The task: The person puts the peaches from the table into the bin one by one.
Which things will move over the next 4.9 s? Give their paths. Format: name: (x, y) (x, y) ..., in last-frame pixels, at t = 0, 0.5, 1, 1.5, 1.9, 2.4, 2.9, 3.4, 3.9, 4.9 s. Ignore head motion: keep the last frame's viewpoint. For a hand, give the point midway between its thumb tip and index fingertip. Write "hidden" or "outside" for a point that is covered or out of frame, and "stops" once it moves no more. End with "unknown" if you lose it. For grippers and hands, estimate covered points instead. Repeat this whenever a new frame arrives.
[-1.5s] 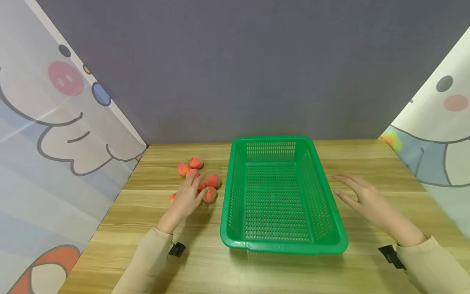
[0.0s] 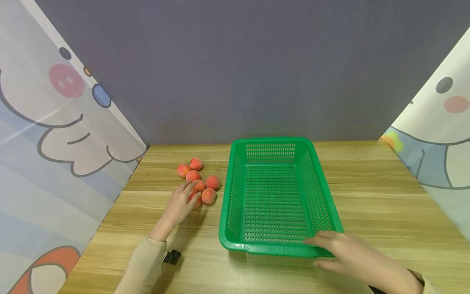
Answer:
red-orange peach: (209, 196) (209, 196) (209, 196) (209, 196) (209, 196) (208, 196) (209, 195) (209, 193) (209, 179) (239, 154)
left hand: (196, 190) (194, 191) (194, 191) (200, 194) (207, 197) (209, 199) (211, 198) (210, 196) (210, 183) (242, 157)

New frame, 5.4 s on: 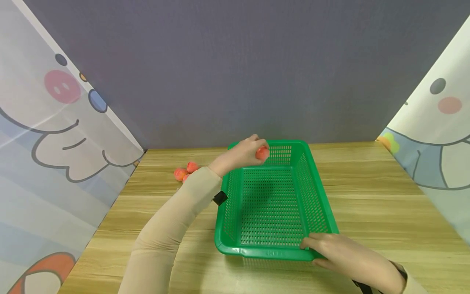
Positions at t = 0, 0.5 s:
red-orange peach: (262, 153) (282, 157)
left hand: (266, 156) (287, 160)

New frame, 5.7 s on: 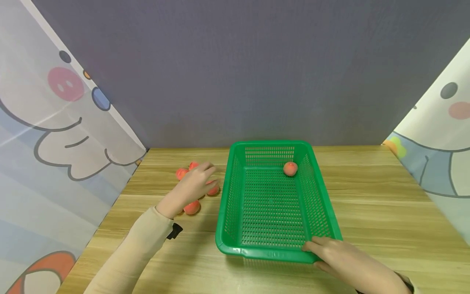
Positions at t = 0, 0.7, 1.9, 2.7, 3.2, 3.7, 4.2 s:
red-orange peach: (213, 189) (213, 189) (213, 189) (214, 187) (214, 181) (211, 169) hidden
left hand: (217, 178) (215, 180) (215, 186) (212, 192) (213, 191) (213, 171) unknown

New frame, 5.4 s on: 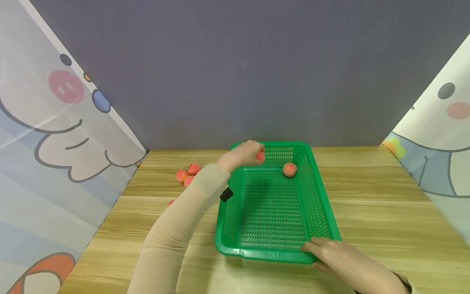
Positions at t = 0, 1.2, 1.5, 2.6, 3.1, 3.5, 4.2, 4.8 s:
red-orange peach: (259, 156) (271, 165) (269, 167) (268, 168) stops
left hand: (262, 157) (274, 164) (275, 166) (272, 168) stops

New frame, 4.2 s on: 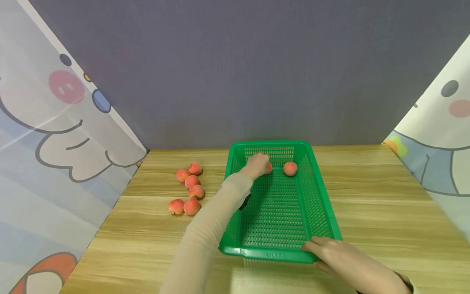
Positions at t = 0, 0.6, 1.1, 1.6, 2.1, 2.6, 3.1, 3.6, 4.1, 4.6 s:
left hand: (271, 164) (271, 164) (275, 161) (271, 160) (262, 164) (241, 167) (219, 170) (204, 177) (189, 188) (183, 193)

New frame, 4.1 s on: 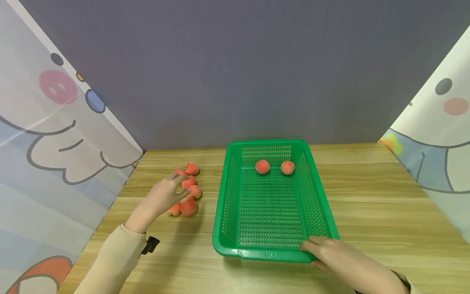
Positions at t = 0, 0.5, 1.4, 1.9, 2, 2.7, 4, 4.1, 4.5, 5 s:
red-orange peach: (174, 209) (174, 209) (174, 209) (174, 209) (175, 206) (175, 206) (176, 192) (179, 191) (188, 184) (196, 179)
left hand: (186, 189) (180, 194) (175, 204) (179, 207) (179, 208) (180, 211) (183, 195) (184, 196) (189, 190) (197, 183)

